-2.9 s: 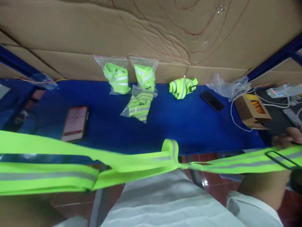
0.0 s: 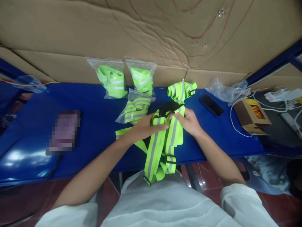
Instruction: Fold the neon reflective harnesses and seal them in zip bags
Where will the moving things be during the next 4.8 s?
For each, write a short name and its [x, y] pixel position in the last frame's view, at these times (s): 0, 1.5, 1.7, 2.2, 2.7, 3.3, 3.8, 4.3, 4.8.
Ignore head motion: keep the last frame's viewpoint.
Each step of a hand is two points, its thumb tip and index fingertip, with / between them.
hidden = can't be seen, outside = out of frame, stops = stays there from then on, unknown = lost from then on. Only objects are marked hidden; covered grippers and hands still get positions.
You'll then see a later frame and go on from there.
neon reflective harness: [161, 137] [166, 126] [165, 125] [165, 131] [161, 127] [162, 116] [164, 114] [168, 114] [168, 119]
left hand: [169, 126]/[168, 117] [181, 130]/[180, 119] [178, 130]/[177, 121] [178, 134]/[184, 127] [168, 134]/[172, 123] [172, 69]/[176, 73] [179, 88]/[177, 79] [183, 107]/[182, 94] [180, 113]/[181, 102]
right hand: [172, 113]/[170, 118] [163, 94]/[185, 106] [166, 92]/[188, 106] [159, 100]/[159, 99] [168, 102]/[168, 98] [173, 77]/[174, 57] [169, 77]/[166, 80] [185, 66]/[180, 81] [176, 73]/[178, 70]

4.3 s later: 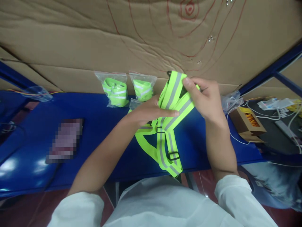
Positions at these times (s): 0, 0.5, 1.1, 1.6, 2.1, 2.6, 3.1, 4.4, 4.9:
neon reflective harness: [168, 123] [167, 128] [163, 130] [169, 122] [169, 124] [162, 122] [162, 120] [173, 117] [165, 117]
left hand: [181, 117]/[180, 104] [179, 122]/[179, 111] [176, 121]/[178, 113] [181, 120]/[188, 116] [184, 128]/[188, 132] [178, 121]/[180, 122] [180, 121]/[179, 127] [179, 129]/[182, 123] [175, 122]/[175, 115]
right hand: [181, 83]/[178, 94] [174, 87]/[176, 85] [159, 109]/[160, 97] [176, 84]/[176, 87] [171, 93]/[171, 97] [164, 107]/[165, 99] [169, 93]/[166, 92] [179, 82]/[175, 87] [163, 107]/[162, 93]

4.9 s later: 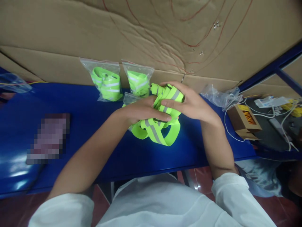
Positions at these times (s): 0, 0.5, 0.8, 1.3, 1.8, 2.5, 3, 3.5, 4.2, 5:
neon reflective harness: [163, 113] [175, 97] [174, 93] [172, 92] [171, 102] [161, 101] [150, 105] [161, 93] [167, 116] [176, 119]
clear zip bag: [215, 96] [215, 96] [215, 96] [215, 96] [215, 96] [215, 96] [215, 96] [215, 96] [215, 96] [229, 93]
left hand: [174, 120]/[174, 112] [175, 115]/[174, 101] [173, 101]/[163, 59] [151, 108]/[163, 55] [153, 99]/[166, 90] [170, 87]/[174, 90] [153, 85]/[159, 94] [136, 63]/[151, 72] [150, 102]/[145, 90] [212, 88]/[214, 89]
right hand: [161, 103]/[160, 86] [181, 74]/[169, 80] [177, 75]/[164, 86] [178, 77]/[175, 82] [179, 70]/[165, 84] [153, 125]/[148, 82] [153, 111]/[139, 108] [162, 98]/[160, 84] [168, 119]/[169, 109] [175, 119]/[176, 110]

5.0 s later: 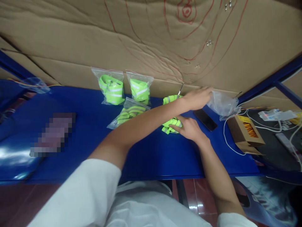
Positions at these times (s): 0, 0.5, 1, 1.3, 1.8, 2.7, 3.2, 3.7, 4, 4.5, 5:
neon reflective harness: [172, 125] [165, 140] [172, 125] [170, 127] [170, 124] [162, 132] [156, 126] [135, 133] [139, 135] [136, 154] [139, 149]
clear zip bag: [220, 103] [140, 117] [141, 112] [143, 112] [145, 121] [133, 134] [135, 126] [139, 135] [146, 136] [136, 152] [140, 147]
left hand: [206, 97]/[210, 99] [117, 136]/[108, 138] [142, 121]/[146, 108] [143, 124]/[147, 107] [151, 129]/[153, 118] [155, 138]/[155, 118] [149, 127]/[156, 115] [161, 145]/[173, 129] [151, 145]/[158, 119] [146, 126]/[152, 128] [140, 119]/[145, 118]
right hand: [171, 125]/[173, 117] [162, 143]/[160, 131] [170, 121]/[171, 116] [167, 120]/[167, 117] [168, 119]/[170, 116] [160, 123]/[159, 124] [156, 128]/[159, 118] [152, 143]/[147, 135] [149, 150]/[139, 139] [155, 141]/[155, 141] [162, 125]/[164, 124]

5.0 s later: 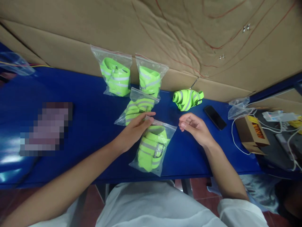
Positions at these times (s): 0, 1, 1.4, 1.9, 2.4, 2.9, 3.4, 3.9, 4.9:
neon reflective harness: [153, 149] [157, 150] [158, 151] [160, 153] [163, 152] [163, 156] [165, 158] [166, 162] hidden
clear zip bag: [153, 146] [157, 148] [158, 149] [160, 151] [162, 150] [163, 154] [164, 156] [166, 160] hidden
left hand: [154, 116]/[156, 113] [158, 121]/[160, 112] [159, 122]/[162, 113] [162, 124]/[165, 115] [164, 125]/[165, 130] [163, 127]/[168, 131] [164, 130]/[166, 121] [166, 134]/[169, 125] unknown
right hand: [180, 124]/[180, 122] [174, 131]/[177, 134] [172, 131]/[172, 133] [170, 131]/[173, 134] [171, 130]/[172, 132] [168, 132]/[170, 134] [170, 134]/[170, 133] [168, 138]/[170, 138] [228, 108]/[245, 100]

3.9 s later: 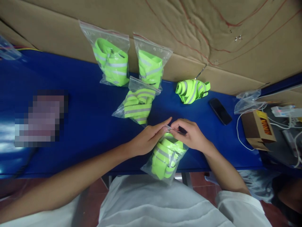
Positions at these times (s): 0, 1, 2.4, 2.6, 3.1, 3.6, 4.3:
neon reflective harness: [167, 156] hidden [162, 111] stops
clear zip bag: [166, 154] hidden [162, 113] stops
clear zip bag: [248, 102] [250, 100] [207, 108] [207, 107] [206, 89] [210, 98] [208, 100]
white cable: [238, 132] [238, 132] [244, 114] [245, 114] [241, 109] [240, 102] [277, 134]
right hand: [170, 132]/[172, 133] [235, 102]/[256, 93] [203, 115]/[205, 111] [200, 115]/[202, 109] [201, 98]/[204, 93] [207, 107]/[209, 105] [218, 113]/[217, 106]

